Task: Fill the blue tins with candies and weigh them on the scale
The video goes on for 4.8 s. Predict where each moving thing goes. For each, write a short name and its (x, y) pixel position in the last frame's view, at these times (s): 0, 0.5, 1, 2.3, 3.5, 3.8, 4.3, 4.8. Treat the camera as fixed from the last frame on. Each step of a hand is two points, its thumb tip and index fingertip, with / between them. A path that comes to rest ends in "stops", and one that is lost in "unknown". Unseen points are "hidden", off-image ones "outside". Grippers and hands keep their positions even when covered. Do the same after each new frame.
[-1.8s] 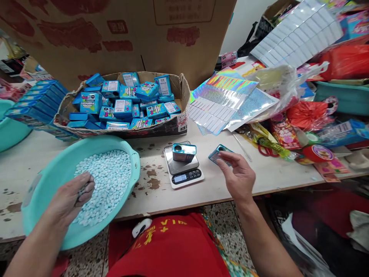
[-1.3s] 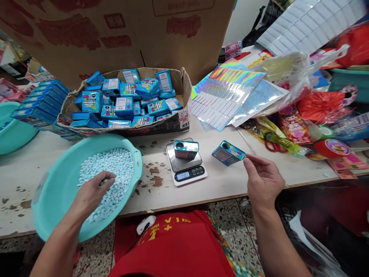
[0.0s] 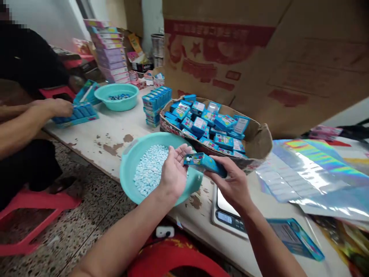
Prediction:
blue candy tin: (205, 163) (184, 165) (188, 163) (122, 135) stops
blue candy tin: (295, 237) (295, 237) (295, 237) (292, 236) (247, 198) (247, 198) (190, 168) (176, 166)
left hand: (171, 148)/(186, 147) (160, 151)/(168, 149) (165, 152)/(171, 150) (138, 132)/(130, 132) (161, 149)/(164, 154) (160, 150)/(163, 153) (167, 130)/(167, 143) (179, 137)/(174, 147)
right hand: (208, 175)/(210, 161) (186, 171)/(186, 159) (189, 173)/(191, 160) (288, 232)/(302, 240) (292, 218)/(299, 215) (275, 210)/(281, 202) (190, 176)/(197, 165) (171, 174)/(178, 162)

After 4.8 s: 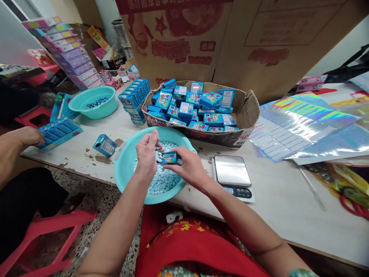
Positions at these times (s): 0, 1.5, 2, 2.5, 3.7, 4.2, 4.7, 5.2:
blue candy tin: (168, 158) (240, 164) stops
blue candy tin: hidden hidden (204, 161) (186, 144) (162, 160) (161, 161) (162, 162) (169, 158)
left hand: (158, 130)/(158, 141) (173, 105)/(166, 107) (177, 160)/(179, 151) (187, 164)/(187, 164) (141, 139)/(139, 145) (145, 137)/(147, 145) (148, 137)/(150, 144) (172, 184)/(166, 174)
right hand: (163, 167)/(167, 154) (283, 173)/(305, 166) (203, 160)/(202, 153) (183, 143)/(188, 140) (154, 169)/(157, 158) (156, 166)/(158, 156) (157, 168)/(159, 158) (166, 162)/(168, 153)

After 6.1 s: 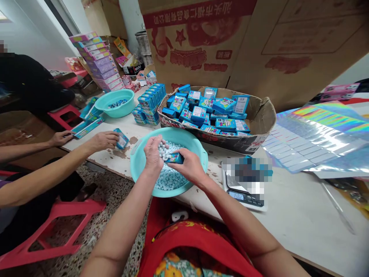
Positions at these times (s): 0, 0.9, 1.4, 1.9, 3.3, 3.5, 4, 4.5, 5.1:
blue candy tin: (253, 169) (253, 169) (253, 169) (253, 169) (253, 169) (253, 169) (253, 169) (239, 150) (182, 147)
blue candy tin: (174, 158) (176, 154) (187, 148) (180, 154) (195, 163) (275, 175) (314, 202) (309, 203) (309, 203)
right hand: (169, 164)/(172, 155) (171, 160)/(173, 151) (183, 152)/(187, 143) (177, 156)/(180, 148) (198, 171)/(200, 157) (281, 182)/(290, 168) (319, 202)/(348, 202) (237, 157)/(244, 148) (180, 152)/(184, 142)

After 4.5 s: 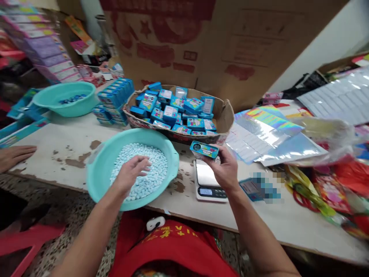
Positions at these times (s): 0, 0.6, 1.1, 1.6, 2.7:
blue candy tin: (205, 151) (150, 152) (116, 149) (83, 146) (83, 146)
blue candy tin: (258, 189) (258, 189) (260, 186) (221, 165) (100, 136)
left hand: (148, 159)/(150, 159) (142, 161)/(139, 145) unknown
right hand: (202, 158)/(208, 149) (145, 158)/(150, 146) (252, 178)/(280, 177) (215, 167)/(223, 159) (247, 173)/(243, 170)

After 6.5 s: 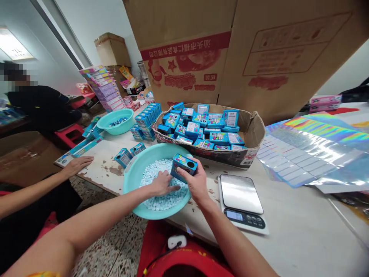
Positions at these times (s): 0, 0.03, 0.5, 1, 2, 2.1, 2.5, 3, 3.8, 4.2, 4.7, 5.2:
blue candy tin: (184, 168) (183, 167) (189, 152) (168, 172) (161, 177) (162, 175) (161, 177) (178, 170) (160, 180) (163, 177) stops
left hand: (178, 185)/(175, 176) (178, 191)/(176, 180) (174, 204)/(174, 201) (159, 179)/(156, 183) (149, 155)/(148, 160) (150, 156)/(149, 159) (148, 156)/(149, 161) (175, 201)/(167, 190) (146, 158)/(146, 162) (148, 154)/(148, 158) stops
right hand: (180, 168)/(188, 159) (180, 167)/(188, 160) (205, 145)/(194, 141) (175, 159)/(171, 159) (157, 182)/(161, 172) (157, 182)/(162, 172) (157, 183)/(161, 173) (174, 172)/(181, 164) (157, 185)/(161, 176) (159, 182)/(163, 173) (159, 180)/(164, 171) (163, 180)/(169, 170)

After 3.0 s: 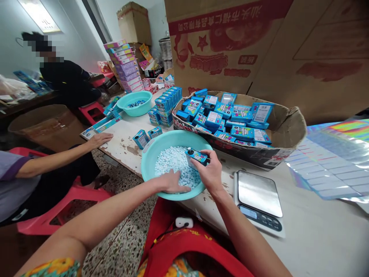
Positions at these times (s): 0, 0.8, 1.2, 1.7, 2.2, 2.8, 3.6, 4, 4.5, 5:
blue candy tin: (197, 158) (178, 165) (182, 162) (184, 160) (185, 161) (195, 150) (181, 163) (183, 162) (184, 160) (189, 163)
left hand: (189, 187)/(180, 176) (167, 141)/(166, 145) (170, 137)/(169, 141) (172, 136)/(172, 139) (169, 136)/(169, 139) (192, 188)/(191, 185) (167, 139)/(167, 144) (174, 138)/(172, 146) (174, 137)/(170, 146) (169, 136)/(165, 144)
right hand: (193, 159)/(201, 153) (175, 169)/(179, 161) (177, 166)/(182, 159) (178, 164)/(183, 157) (183, 165)/(188, 156) (192, 151)/(200, 145) (177, 167)/(181, 159) (178, 167)/(183, 159) (180, 165)/(185, 157) (189, 167)/(194, 156)

